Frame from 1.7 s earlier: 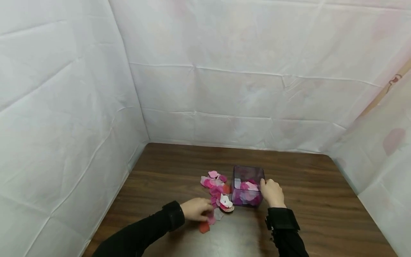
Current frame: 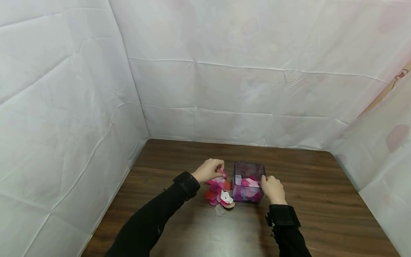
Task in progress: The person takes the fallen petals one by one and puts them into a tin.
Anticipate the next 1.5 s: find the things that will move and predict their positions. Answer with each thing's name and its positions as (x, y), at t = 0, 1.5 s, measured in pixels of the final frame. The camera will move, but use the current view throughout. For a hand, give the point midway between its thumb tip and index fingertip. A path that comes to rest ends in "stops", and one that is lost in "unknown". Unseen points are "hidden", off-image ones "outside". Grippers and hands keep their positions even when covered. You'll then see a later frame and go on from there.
left hand: (223, 176) (206, 199)

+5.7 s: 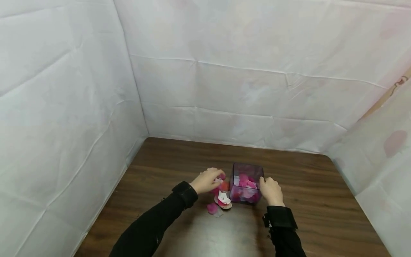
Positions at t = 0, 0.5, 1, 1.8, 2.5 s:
white petal: (223, 198) (223, 198) (223, 196) (243, 171) (240, 188)
left hand: (224, 181) (223, 195) (219, 192) (241, 167) (229, 174)

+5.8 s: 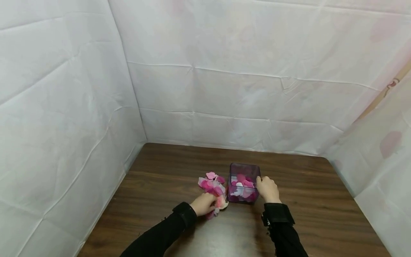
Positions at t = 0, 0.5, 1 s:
translucent white petal: (216, 212) (221, 210) (227, 208)
pale pink petal: (218, 202) (215, 183) (227, 171)
left hand: (214, 209) (213, 189) (229, 173)

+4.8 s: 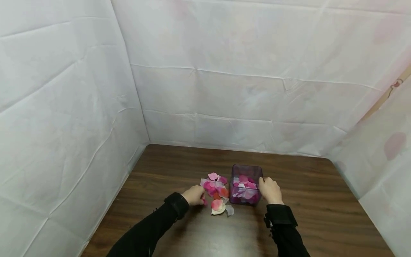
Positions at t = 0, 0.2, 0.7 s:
magenta petal: (204, 201) (207, 186) (236, 176)
left hand: (202, 203) (204, 192) (231, 177)

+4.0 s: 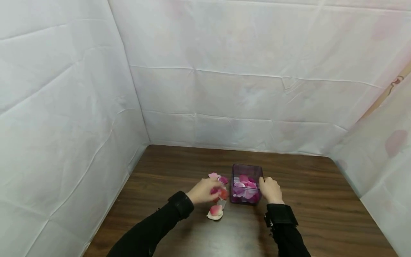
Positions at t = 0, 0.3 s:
left hand: (222, 195) (219, 219)

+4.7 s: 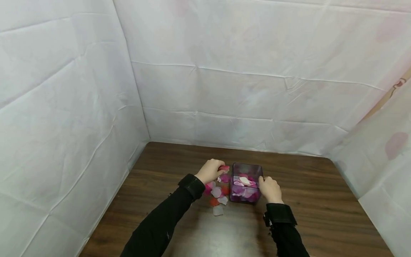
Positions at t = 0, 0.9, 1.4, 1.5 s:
left hand: (225, 172) (235, 171) (214, 196) (214, 197)

